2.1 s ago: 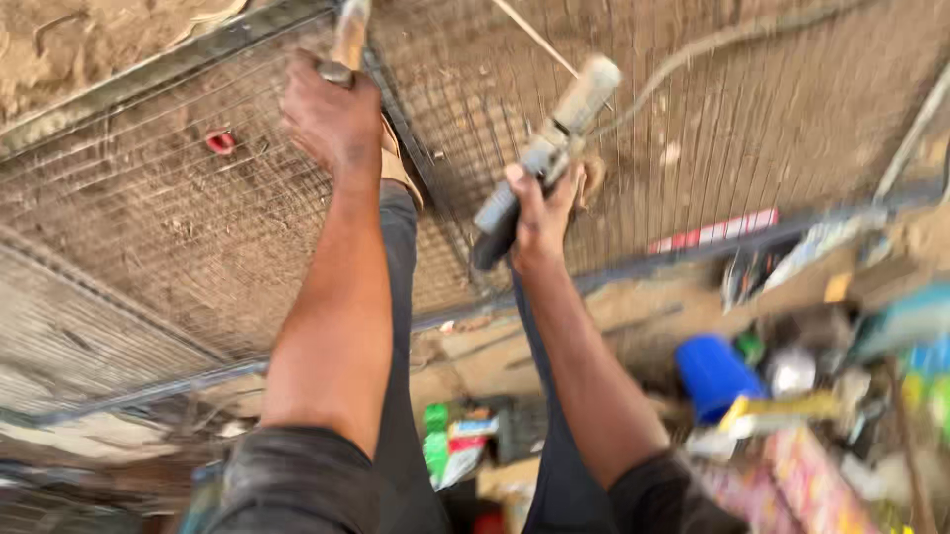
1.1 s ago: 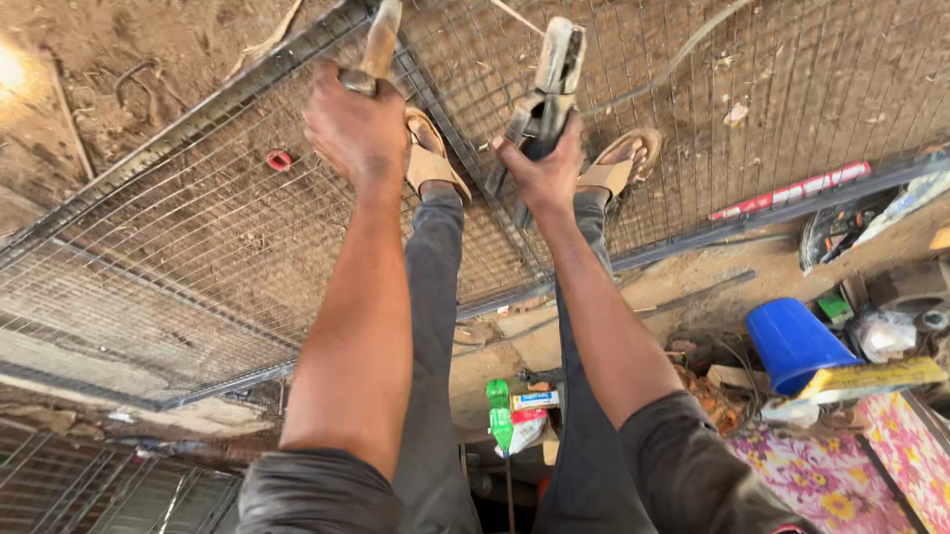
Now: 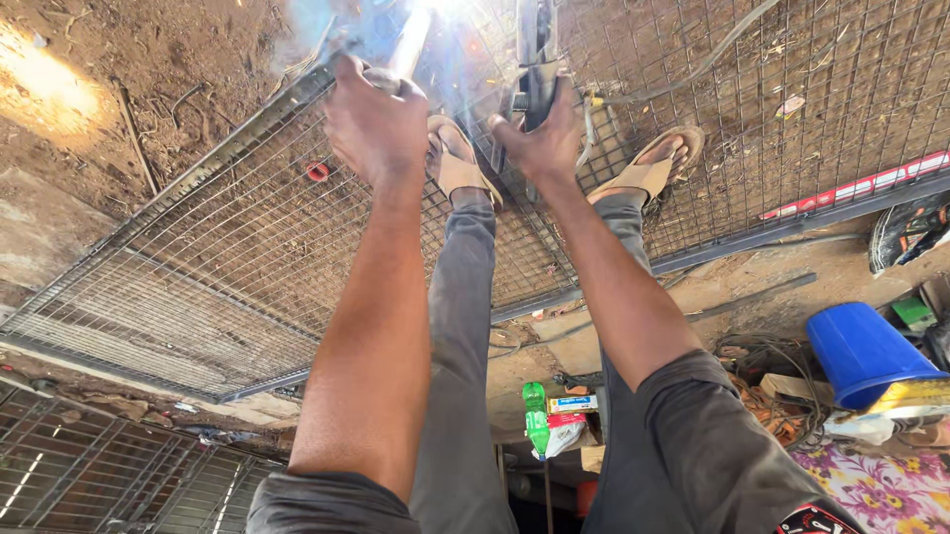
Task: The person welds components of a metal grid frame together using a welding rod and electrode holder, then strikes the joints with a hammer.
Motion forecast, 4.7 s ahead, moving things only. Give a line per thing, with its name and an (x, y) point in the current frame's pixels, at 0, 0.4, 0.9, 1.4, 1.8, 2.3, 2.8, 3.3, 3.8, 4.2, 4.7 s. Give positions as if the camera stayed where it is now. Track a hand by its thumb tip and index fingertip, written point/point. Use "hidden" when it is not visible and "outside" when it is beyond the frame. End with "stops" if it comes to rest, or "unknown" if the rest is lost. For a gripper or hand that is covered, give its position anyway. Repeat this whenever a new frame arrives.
wooden-handled hammer: (401, 59) (401, 64) (403, 63) (400, 57) (394, 67) (397, 78) (374, 89) (356, 93) (357, 88) (369, 79) (353, 98)
electrode holder with welding rod: (534, 82) (537, 90) (538, 92) (545, 103) (522, 79) (530, 91) (520, 107) (500, 108) (473, 105) (460, 97) (455, 100)
left hand: (399, 91)/(364, 75) (404, 93)/(357, 68) (401, 89)/(369, 74) (404, 90)/(375, 83) (409, 95)/(377, 90) (408, 109)/(381, 101) (380, 127)/(363, 129) (363, 122)/(346, 120) (378, 114)/(340, 109) (375, 110)/(346, 99) (350, 103)/(336, 97)
right hand: (493, 122)/(557, 77) (499, 123)/(554, 84) (498, 121)/(544, 91) (500, 137)/(562, 95) (482, 110)/(535, 69) (485, 119)/(537, 81) (479, 141)/(514, 115) (452, 135)/(503, 108) (430, 137)/(491, 106) (428, 134)/(466, 105) (422, 129)/(467, 95)

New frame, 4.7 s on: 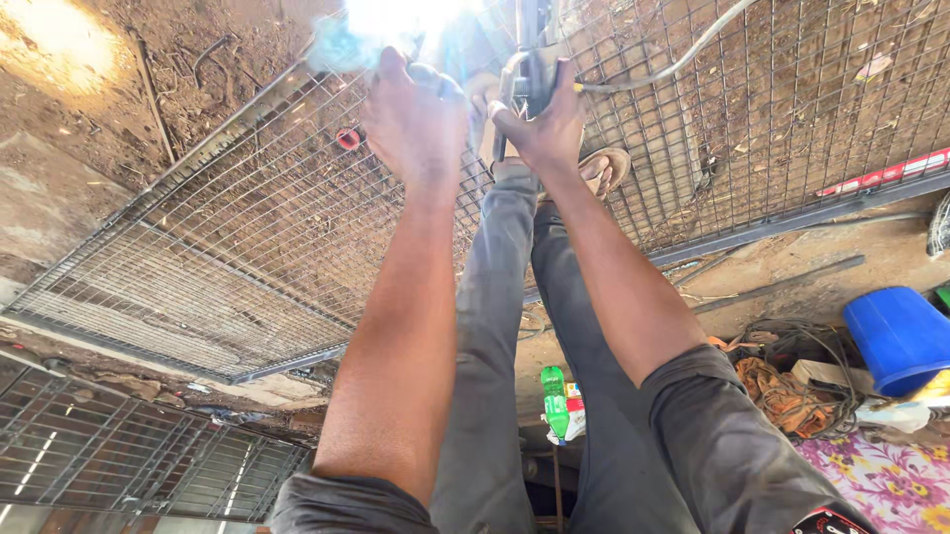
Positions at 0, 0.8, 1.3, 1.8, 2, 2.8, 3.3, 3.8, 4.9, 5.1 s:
wooden-handled hammer: (426, 71) (435, 69) (437, 69) (436, 71) (436, 49) (401, 68) (401, 61) (398, 43) (411, 32) (413, 37)
electrode holder with welding rod: (531, 71) (529, 75) (532, 74) (532, 69) (546, 70) (565, 83) (558, 99) (568, 89) (558, 70) (558, 67)
left hand: (424, 77)/(408, 70) (426, 76)/(411, 70) (429, 80)/(413, 73) (440, 77)/(415, 69) (458, 75)/(415, 61) (417, 79)/(386, 68) (412, 75)/(389, 71) (410, 63)/(384, 56) (417, 62)/(396, 56) (422, 64)/(400, 58)
right hand: (493, 105)/(544, 65) (494, 109)/(543, 73) (491, 111)/(539, 77) (493, 107)/(543, 65) (498, 111)/(554, 69) (522, 101)/(595, 48) (560, 80)/(556, 79) (530, 103)/(561, 80) (518, 93)/(552, 65) (515, 91)/(548, 65)

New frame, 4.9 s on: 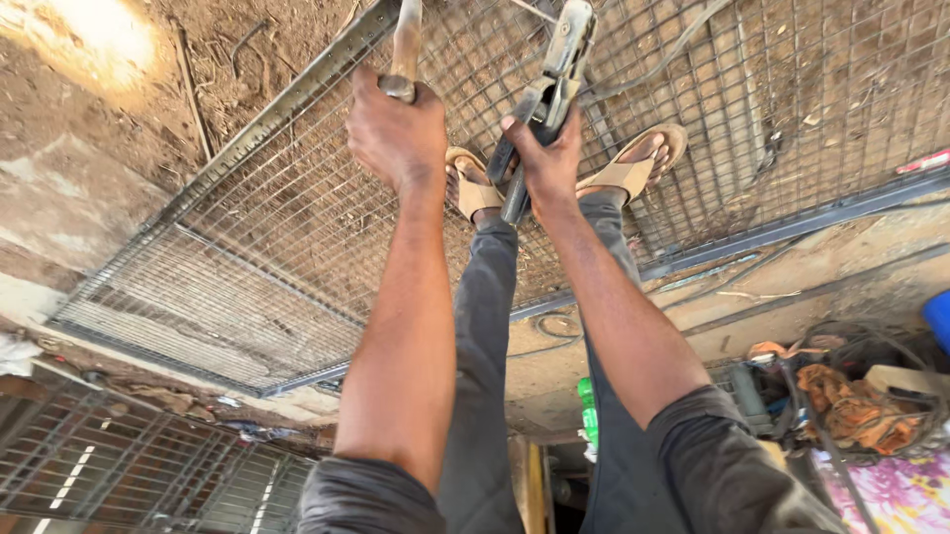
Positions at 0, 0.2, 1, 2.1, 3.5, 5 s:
wooden-handled hammer: (402, 59) (404, 65) (375, 112) (385, 104) (221, 89) (327, 49)
electrode holder with welding rod: (551, 95) (551, 92) (610, 207) (616, 222) (615, 163) (658, 147)
left hand: (408, 88)/(387, 83) (414, 91)/(391, 86) (373, 133)/(357, 139) (384, 129)/(342, 140) (261, 90)/(222, 73) (331, 48)/(307, 40)
right hand: (510, 118)/(546, 89) (507, 117)/(542, 89) (563, 240)/(605, 200) (574, 249)/(612, 212) (579, 197)/(612, 160) (646, 133)/(656, 114)

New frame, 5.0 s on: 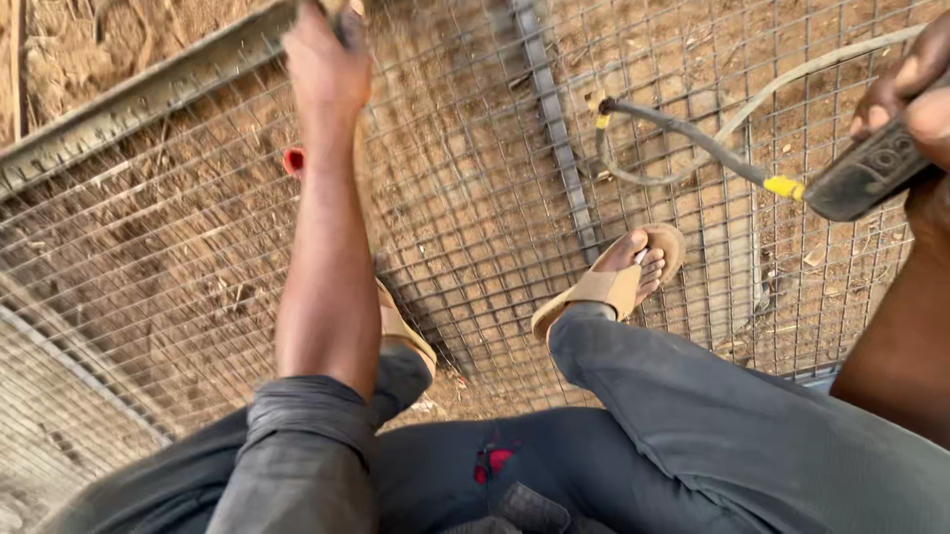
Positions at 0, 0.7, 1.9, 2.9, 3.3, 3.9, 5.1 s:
wooden-handled hammer: (334, 18) outside outside outside outside outside outside
electrode holder with welding rod: (879, 163) (778, 23) (637, 40) (649, 24) (645, 16) outside outside
left hand: (339, 14)/(309, 1) outside outside outside outside outside outside
right hand: (861, 132)/(869, 110) (704, 117)/(767, 1) (600, 127)/(657, 43) (606, 111)/(661, 35) (604, 103)/(663, 19) (601, 93)/(656, 14) (642, 78)/outside

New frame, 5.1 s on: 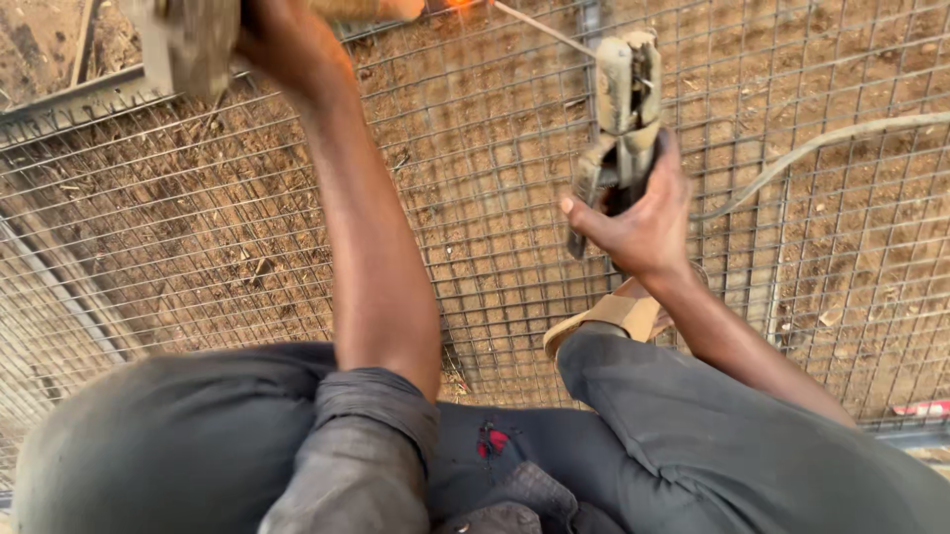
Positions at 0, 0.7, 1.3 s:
wooden-handled hammer: (208, 33) (113, 76) (115, 62)
electrode holder with welding rod: (622, 131) (590, 137) (445, 152)
left hand: outside (134, 9)/(168, 15) (178, 18)/(152, 7)
right hand: (567, 199)/(625, 134) (547, 228)/(602, 142) (413, 226)/(459, 145)

